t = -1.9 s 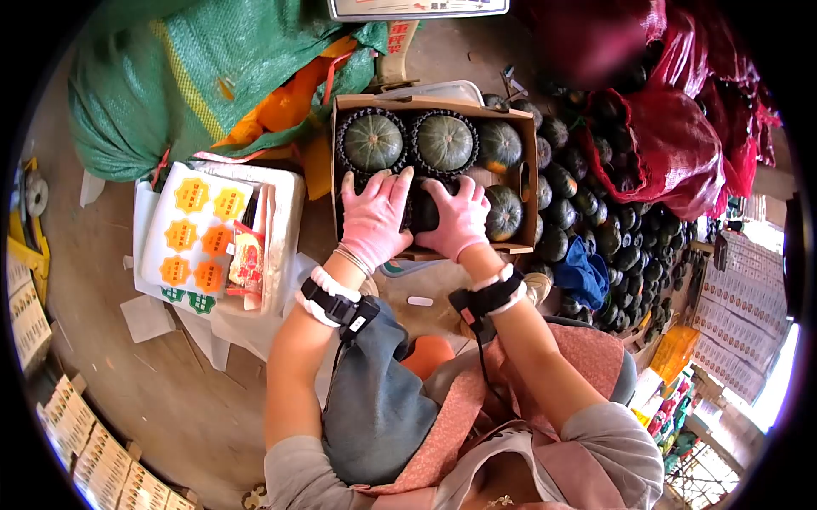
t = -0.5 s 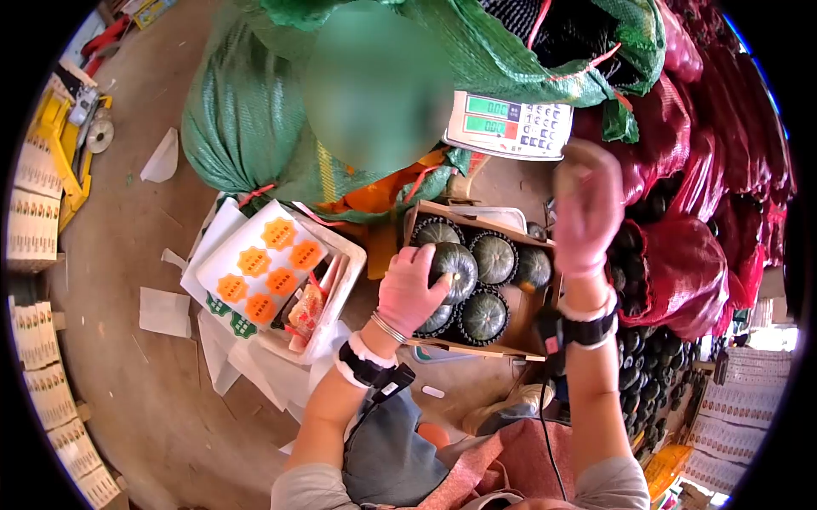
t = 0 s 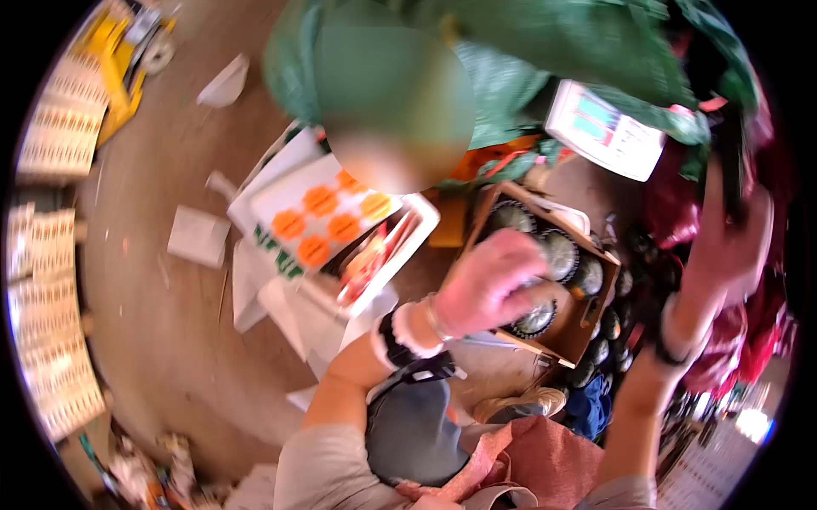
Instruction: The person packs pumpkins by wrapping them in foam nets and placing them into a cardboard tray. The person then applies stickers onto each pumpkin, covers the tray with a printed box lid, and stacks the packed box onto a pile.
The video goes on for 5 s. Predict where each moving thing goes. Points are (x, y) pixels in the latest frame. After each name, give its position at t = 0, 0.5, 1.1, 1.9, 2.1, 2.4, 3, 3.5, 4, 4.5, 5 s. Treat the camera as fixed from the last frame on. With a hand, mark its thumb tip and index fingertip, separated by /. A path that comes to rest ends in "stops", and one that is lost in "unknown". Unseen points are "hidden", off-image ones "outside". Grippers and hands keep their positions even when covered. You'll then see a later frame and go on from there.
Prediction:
dark green pumpkin: (523, 259) (525, 261) (525, 261) (525, 261) (525, 261) (525, 261) (525, 261) (557, 313) (549, 311) (550, 313) (593, 323)
black foam net: (731, 166) (554, 315) (545, 301) (511, 350) (517, 348) (510, 373) (530, 284) (551, 305) (542, 308) (546, 309) (587, 318)
left hand: (545, 293)/(544, 269) (548, 337)/(531, 306) (522, 289)/(533, 282) (506, 333)/(516, 316) (510, 345)/(513, 334) (490, 373)/(495, 367) (543, 254)/(543, 239) (546, 284)/(544, 275) (537, 270)/(537, 256) (518, 336)/(552, 281) (563, 376)/(594, 309)
right hand: (696, 166)/(713, 163) (595, 344)/(559, 296) (554, 308)/(555, 286) (506, 339)/(513, 322) (516, 338)/(524, 331) (543, 366)/(543, 353) (525, 305)/(540, 275) (574, 304)/(575, 297) (578, 308)/(579, 305) (552, 340)/(571, 305) (562, 340)/(616, 307)

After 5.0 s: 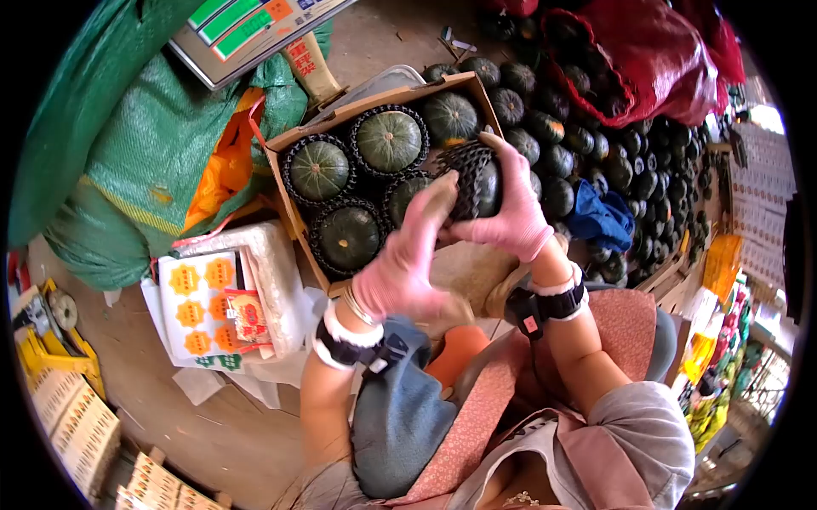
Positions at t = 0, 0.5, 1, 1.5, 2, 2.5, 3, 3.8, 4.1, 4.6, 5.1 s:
green pumpkin with orange patch: (451, 119) (451, 119) (451, 119) (443, 121) (364, 152) (364, 155) (364, 155) (364, 155) (364, 155) (411, 209) (409, 210)
black foam net: hidden hidden hidden hidden (219, 244) (336, 264) (362, 286) (385, 266) (373, 160) (407, 199) (407, 207)
left hand: (463, 295)/(443, 178) (442, 227)/(415, 156) (446, 231)/(429, 161) unknown
right hand: (457, 228)/(495, 132) (476, 223)/(467, 158) (448, 185)/(439, 122) (437, 153)/(438, 90) (357, 226)/(349, 202) (374, 275)/(361, 242) (375, 284)/(355, 265) (428, 196)/(406, 190) (397, 129)/(397, 127) (440, 166)/(439, 163) (449, 164)/(457, 155)

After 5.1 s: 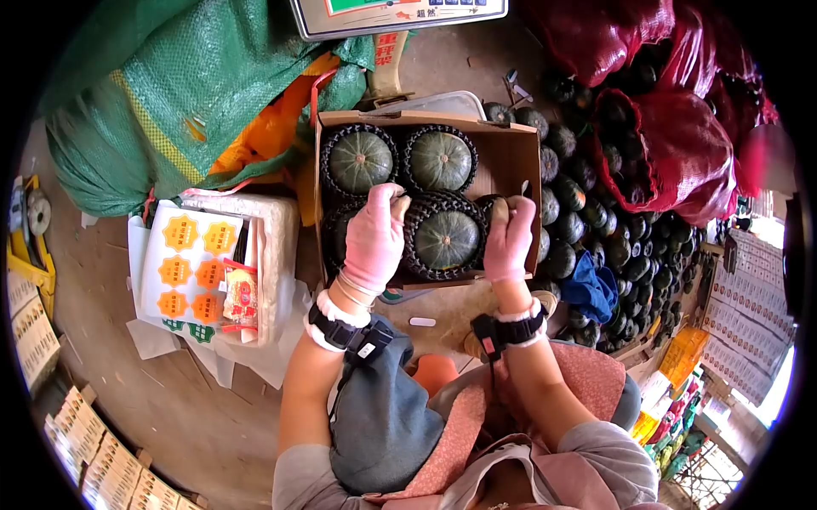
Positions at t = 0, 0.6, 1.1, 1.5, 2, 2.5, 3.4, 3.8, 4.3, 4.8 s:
green pumpkin with orange patch: (447, 238) (442, 227) (496, 224) (506, 155) (486, 170) (500, 169) stops
black foam net: (446, 235) (442, 224) (496, 220) (502, 157) (483, 171) (499, 170) stops
red and clear snack wrapper: (240, 297) (240, 297) (240, 297) (240, 297) (240, 297) (239, 288) outside outside outside outside
round rice cracker: hidden hidden hidden hidden hidden (241, 280) outside outside outside outside
left hand: (409, 208)/(403, 190) (427, 268)/(419, 188) (467, 328)/(476, 203) (471, 184)/(470, 142) (465, 189)/(462, 147) (254, 315)/(221, 311) outside outside outside outside
right hand: (494, 207)/(504, 201) (484, 243)/(470, 196) (486, 256)/(521, 182) (486, 181)/(528, 134) (476, 196)/(480, 140) outside outside outside outside outside

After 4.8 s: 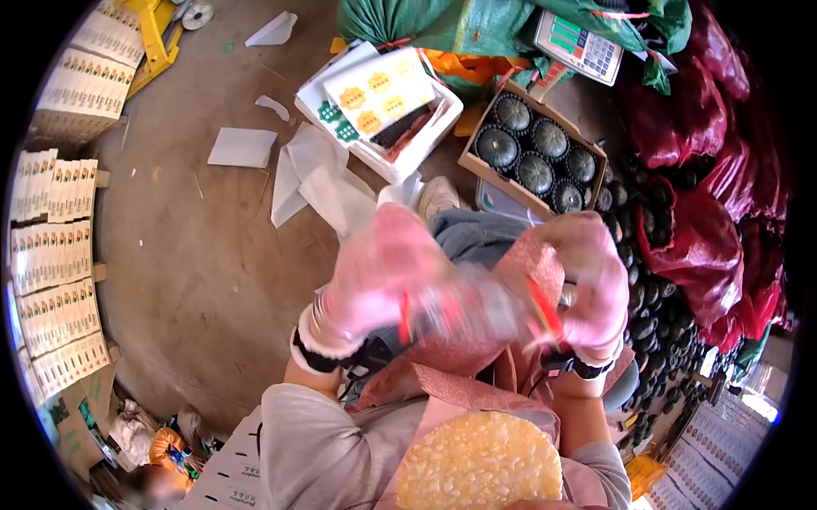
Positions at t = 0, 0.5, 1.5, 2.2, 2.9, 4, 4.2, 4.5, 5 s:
white backing sheet for orange stickers: (379, 92) (378, 91) (534, 145) (521, 159) (511, 175) (477, 184) (474, 185) (476, 185) (489, 162)
orange sticker: hidden hidden (589, 148) (559, 163) (551, 137) (554, 131) stops
orange sticker: hidden hidden (538, 129) (538, 129) (538, 129) (496, 140) stops
left hand: (440, 273)/(432, 268) (348, 116)/(327, 114) (489, 84)/(489, 88) (487, 141)/(489, 140) (483, 158)/(486, 154) (451, 171)/(453, 167) (453, 175)/(456, 172) (454, 174)/(458, 170) (467, 155)/(467, 164)
right hand: (536, 339)/(559, 259) (566, 223)/(600, 189) (587, 175)/(607, 131) (569, 170)/(567, 169) (554, 137)/(565, 132) (502, 146)/(508, 136) (493, 145)/(501, 135) (497, 155)/(501, 136) (509, 170)/(511, 163)

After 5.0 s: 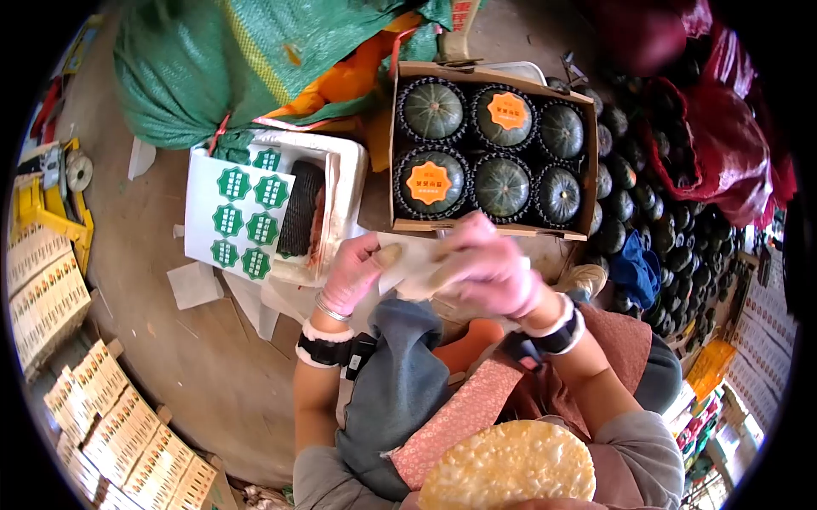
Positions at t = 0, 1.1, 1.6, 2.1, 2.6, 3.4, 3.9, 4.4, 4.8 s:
white backing sheet for orange stickers: (421, 265) (429, 251) (409, 224) (413, 224) (418, 279) (412, 252) (448, 259) (452, 261) (428, 263)
orange sticker: (520, 256) (520, 256) (520, 256) (481, 231) (437, 107) stops
orange sticker: (428, 282) (428, 282) (428, 282) (428, 282) (428, 282) (432, 245) (569, 201) stops
orange sticker: (386, 286) (386, 286) (386, 286) (386, 286) (386, 286) (386, 286) (386, 286) (386, 286) (408, 240)
left hand: (392, 246)/(401, 244) (350, 229)/(364, 227) (349, 256)/(348, 209) (322, 232)/(344, 217) (354, 253)/(364, 251) (372, 246)/(377, 234) (398, 249)/(401, 242) stops
right hand: (454, 272)/(453, 263) (509, 269)/(509, 210) (517, 256)/(511, 236) (503, 234)/(499, 220) (455, 96)/(449, 84) (451, 243)/(447, 228) (570, 195)/(588, 173) (559, 194)/(568, 176) (424, 256)/(428, 226)

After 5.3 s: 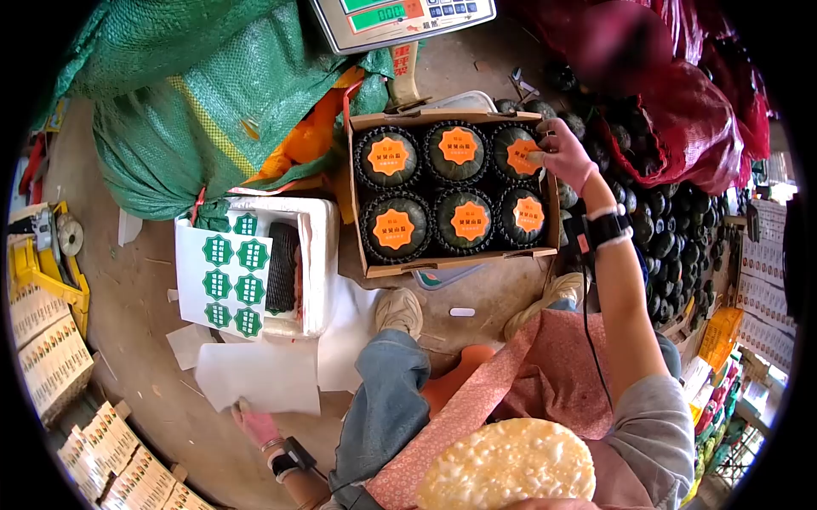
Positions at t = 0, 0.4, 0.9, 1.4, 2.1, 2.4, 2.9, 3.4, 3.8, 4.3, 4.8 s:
white backing sheet for orange stickers: (259, 376) (279, 360) (279, 360) (279, 360) (279, 360) hidden hidden hidden hidden hidden hidden
white printed pumpkin box lid: hidden hidden hidden hidden hidden hidden outside outside (563, 507) outside (736, 410)
left hand: (253, 396)/(240, 391) (271, 387)/(255, 400) (266, 365)/(239, 381) (243, 348)/(230, 352) (276, 426)/(243, 395) (475, 500)/(443, 483) (516, 429)/(519, 405) (533, 374)/(549, 346) (547, 319)/(568, 296) (639, 430)/(652, 401) (640, 464)/(649, 291)
right hand: (528, 159)/(533, 132) (522, 149)/(531, 126) (514, 162)/(510, 145) (560, 210)/(553, 193) (649, 376)/(656, 364) (681, 405)/(689, 396) (605, 402)/(615, 398) (615, 488)/(627, 494) (578, 502)/(566, 502) outside (702, 446)/(715, 422)

